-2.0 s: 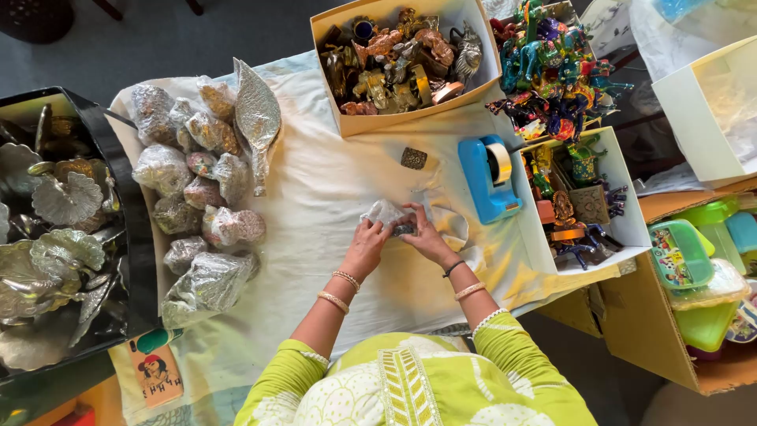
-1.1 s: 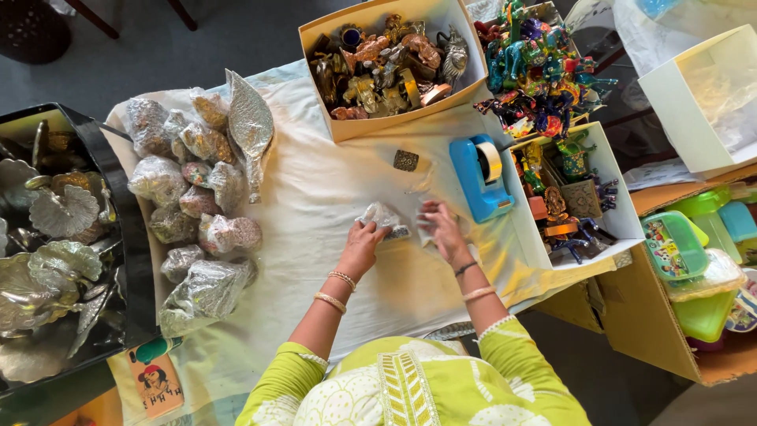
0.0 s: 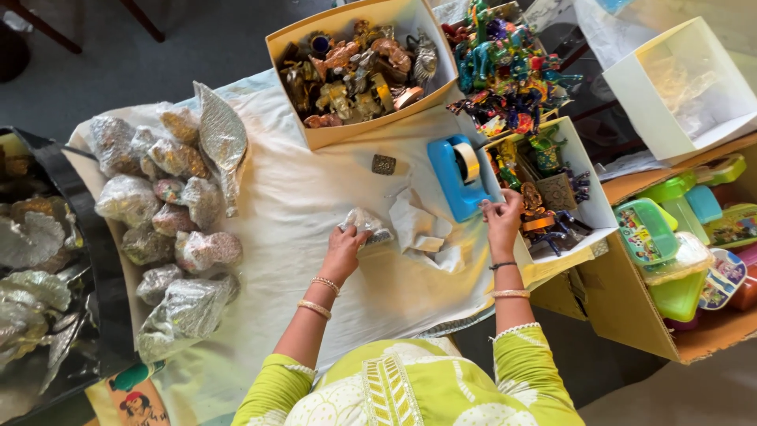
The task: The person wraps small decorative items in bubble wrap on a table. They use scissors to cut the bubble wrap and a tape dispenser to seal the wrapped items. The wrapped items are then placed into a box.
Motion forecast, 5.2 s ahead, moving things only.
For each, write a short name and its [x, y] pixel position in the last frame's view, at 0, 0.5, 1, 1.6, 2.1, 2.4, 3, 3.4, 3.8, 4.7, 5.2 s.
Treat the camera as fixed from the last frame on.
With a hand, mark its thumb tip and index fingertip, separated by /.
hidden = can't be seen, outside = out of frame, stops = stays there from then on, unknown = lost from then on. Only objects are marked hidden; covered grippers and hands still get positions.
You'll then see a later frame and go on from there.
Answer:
left hand: [350, 253]/[371, 233] [350, 253]/[371, 234] [351, 252]/[371, 236] [353, 255]/[370, 237] [352, 255]/[368, 236] [353, 254]/[369, 236] [350, 256]/[366, 229] [359, 255]/[360, 225] [349, 265]/[350, 247] [346, 258]/[356, 238] [346, 254]/[355, 240]
right hand: [485, 199]/[499, 191] [477, 222]/[478, 224] [382, 226]/[385, 224] [372, 228]/[374, 224] [373, 228]/[374, 216] [377, 231]/[387, 223] [383, 229]/[391, 219] [368, 249]/[364, 238] [367, 252]/[364, 240] [371, 255]/[362, 237] [461, 199]/[462, 195]

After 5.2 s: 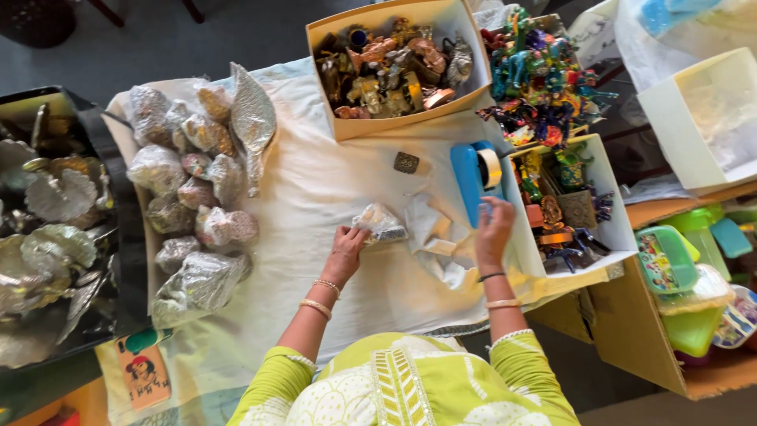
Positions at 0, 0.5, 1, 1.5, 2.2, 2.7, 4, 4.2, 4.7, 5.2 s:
small plastic-wrapped white figurine with dark base: [380, 224] [379, 226] [379, 226] [379, 226] [378, 224] [367, 227] [366, 225] [365, 227] [367, 226] [373, 226]
left hand: [361, 245]/[371, 232] [359, 246]/[366, 226] [359, 246]/[365, 228] [360, 247]/[365, 228] [360, 248]/[364, 229] [360, 248]/[364, 231] [360, 249]/[364, 230] [358, 249]/[352, 220] [360, 257]/[352, 234] [359, 250]/[360, 237]
right hand: [482, 204]/[484, 200] [497, 200]/[503, 202] [501, 211]/[513, 208] [503, 218]/[502, 222] [480, 242]/[480, 243] [371, 226]/[377, 222] [376, 247]/[370, 235] [376, 247]/[374, 235] [378, 247]/[372, 233] [386, 248]/[379, 238]

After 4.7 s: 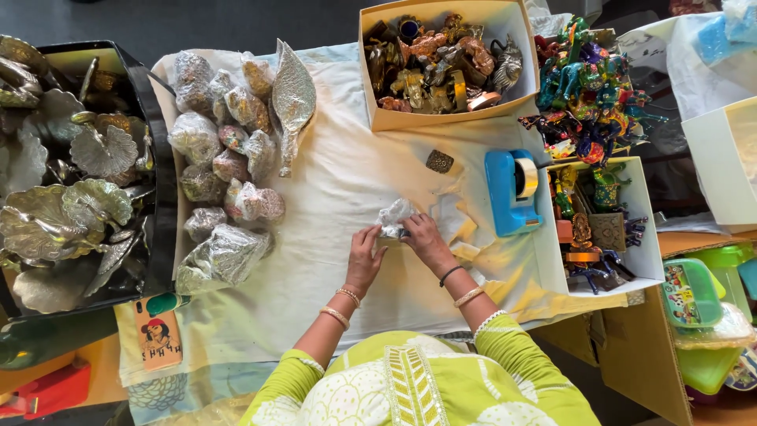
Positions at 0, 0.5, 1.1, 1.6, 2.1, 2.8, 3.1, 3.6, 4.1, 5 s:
small plastic-wrapped white figurine with dark base: [395, 219] [401, 219] [405, 221] [414, 220] [416, 236] [398, 219] [397, 220] [377, 177] [349, 103] [355, 93]
left hand: [384, 249]/[380, 225] [384, 242]/[387, 229] [389, 233]/[385, 210] [398, 249]/[407, 229] [402, 242]/[394, 213] [401, 238]/[383, 205] [392, 237]/[383, 211] [344, 265]/[336, 238] stops
right hand: [403, 241]/[399, 226] [411, 242]/[406, 232] [417, 229]/[428, 215] [437, 209]/[421, 197] [441, 208]/[410, 200] [421, 230]/[416, 217] [417, 232]/[411, 225] [385, 191]/[386, 183] [343, 114]/[355, 113] [350, 109]/[363, 103]

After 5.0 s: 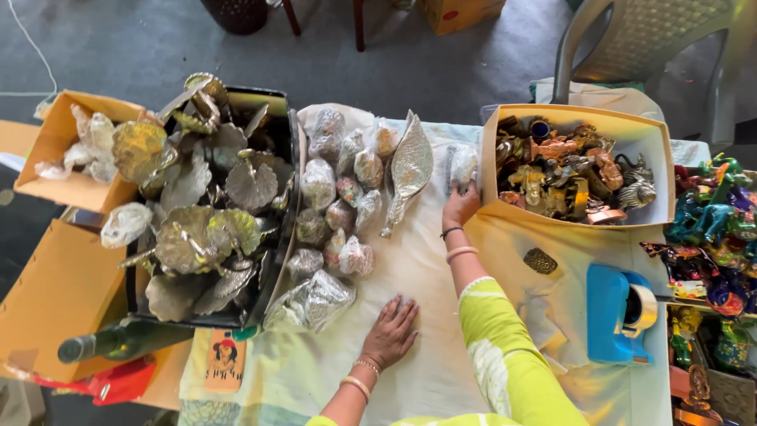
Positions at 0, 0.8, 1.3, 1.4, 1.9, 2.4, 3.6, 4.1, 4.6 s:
small plastic-wrapped white figurine with dark base: [462, 168] [443, 299] [424, 226] [416, 203] [398, 172] [390, 170] [407, 172] [396, 297] [306, 352]
left hand: [415, 332]/[416, 305] [434, 312]/[428, 285] [425, 241]/[410, 236] [419, 217]/[404, 216] [403, 178]/[390, 180] [392, 180]/[374, 162] [410, 181]/[398, 173] [394, 316]/[386, 302] [295, 362]/[297, 350]
right hand: [454, 181]/[467, 178] [455, 305]/[446, 288] [458, 305]/[465, 279] [458, 304]/[466, 280] [459, 306]/[465, 281] [459, 305]/[464, 280] [461, 303]/[465, 280] [456, 298]/[460, 276] [458, 296]/[460, 276]

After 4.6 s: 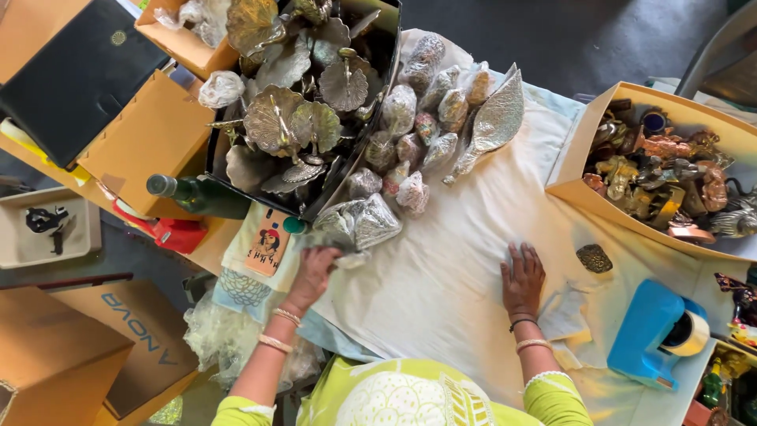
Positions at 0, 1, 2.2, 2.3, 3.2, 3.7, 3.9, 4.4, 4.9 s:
small plastic-wrapped white figurine with dark base: [348, 259] [436, 249] [442, 210] [443, 213] [483, 220] [526, 165] [539, 158] [545, 160] [558, 158]
left hand: [335, 265]/[340, 254] [424, 267]/[420, 256] [437, 225]/[431, 204] [434, 226]/[429, 204] [460, 226]/[470, 205] [509, 166]/[511, 148] [522, 158]/[528, 142] [533, 154]/[545, 140] [558, 142]/[558, 151]
right hand: [503, 261]/[511, 243] [505, 267]/[514, 249] [502, 270]/[511, 252] [502, 270]/[511, 252] [502, 271]/[511, 253] [500, 275]/[510, 256] stops

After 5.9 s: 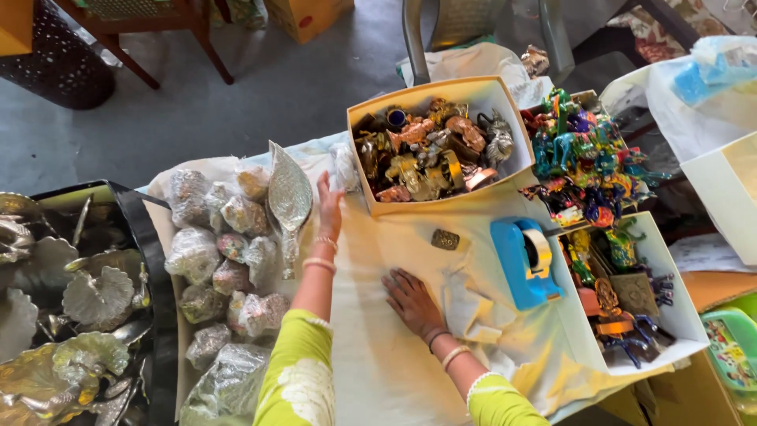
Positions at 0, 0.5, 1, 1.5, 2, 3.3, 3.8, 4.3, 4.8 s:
small clear plastic wrapping sheet: hidden hidden hidden hidden hidden outside outside outside [323, 353]
left hand: [341, 189]/[327, 170] [396, 363]/[392, 332] outside outside outside outside outside outside outside
right hand: [388, 300]/[385, 278] [396, 295]/[392, 276] [369, 279]/[363, 255] [377, 268]/[372, 246] [348, 330]/[343, 330] outside outside [247, 416]/[242, 419] [326, 325]/[322, 322]

